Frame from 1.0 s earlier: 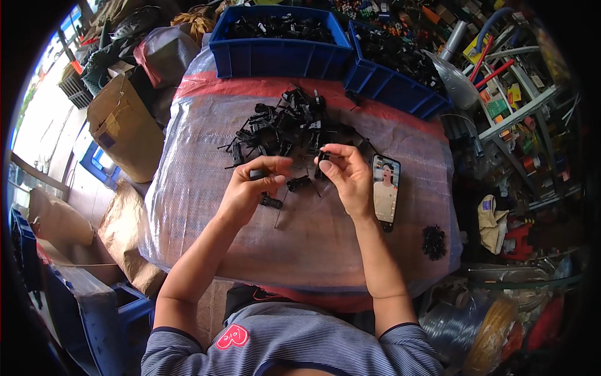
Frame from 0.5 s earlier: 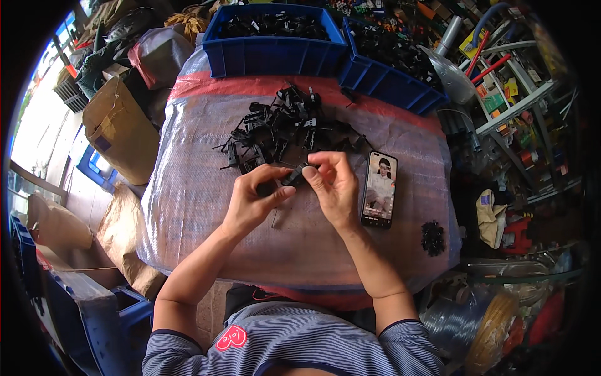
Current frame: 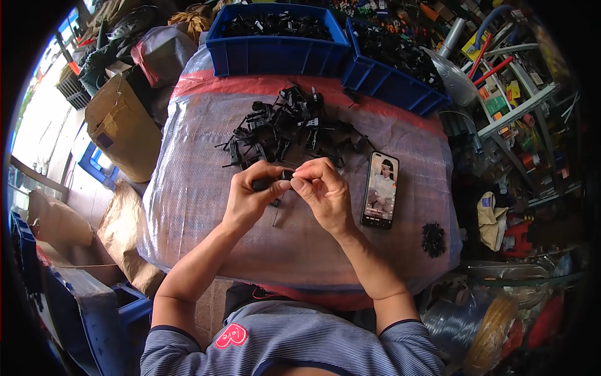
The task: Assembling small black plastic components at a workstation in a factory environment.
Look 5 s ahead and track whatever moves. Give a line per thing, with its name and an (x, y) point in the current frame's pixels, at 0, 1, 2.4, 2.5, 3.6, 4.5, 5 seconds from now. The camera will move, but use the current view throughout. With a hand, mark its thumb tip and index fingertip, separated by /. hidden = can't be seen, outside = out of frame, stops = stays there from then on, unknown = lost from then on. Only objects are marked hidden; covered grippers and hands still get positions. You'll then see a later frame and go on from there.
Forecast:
black plastic component: (262, 184) (270, 188) (267, 195) (268, 196) (265, 182) (260, 176) (264, 195)
black plastic component: (286, 175) (295, 186) hidden hidden hidden hidden hidden
black plastic component: (274, 202) hidden (289, 182) (291, 184) (290, 181) hidden hidden
right hand: (296, 182)/(298, 174) (294, 191)/(294, 171) (301, 174)/(296, 171) (303, 177)/(299, 175) (290, 187)/(286, 165) (318, 167)/(316, 156) (305, 181)/(300, 179)

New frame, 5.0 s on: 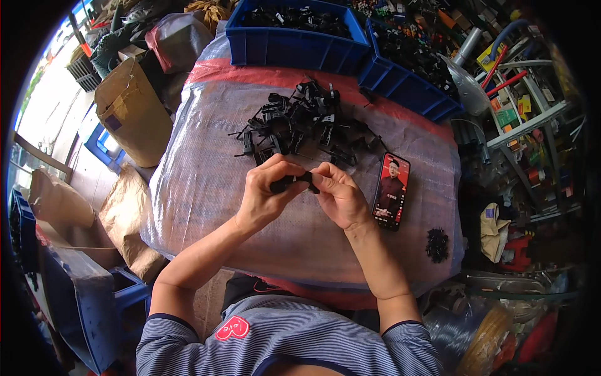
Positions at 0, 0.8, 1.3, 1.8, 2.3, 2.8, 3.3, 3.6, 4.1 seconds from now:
black plastic component: (277, 187) (273, 174) (275, 173) (282, 40) hidden hidden hidden hidden hidden
black plastic component: (306, 180) (299, 172) (297, 165) hidden hidden hidden hidden hidden hidden
black plastic component: hidden hidden hidden (330, 179) (325, 172) (307, 173) (304, 181) (296, 172) (297, 173)
left hand: (304, 187)/(299, 175) (299, 171)/(297, 174) (300, 171)/(292, 169) (286, 14)/(287, 20) (318, 140)/(318, 111) (300, 178)/(301, 172) (296, 186)/(299, 173) (283, 161)/(286, 167) (296, 176)/(291, 179)
right hand: (319, 176)/(313, 174) (301, 183)/(303, 159) (298, 176)/(303, 157) (342, 179)/(336, 169) (342, 160)/(339, 157) (318, 173)/(316, 165) (312, 175)/(310, 177) (292, 197)/(301, 160) (297, 186)/(300, 166)

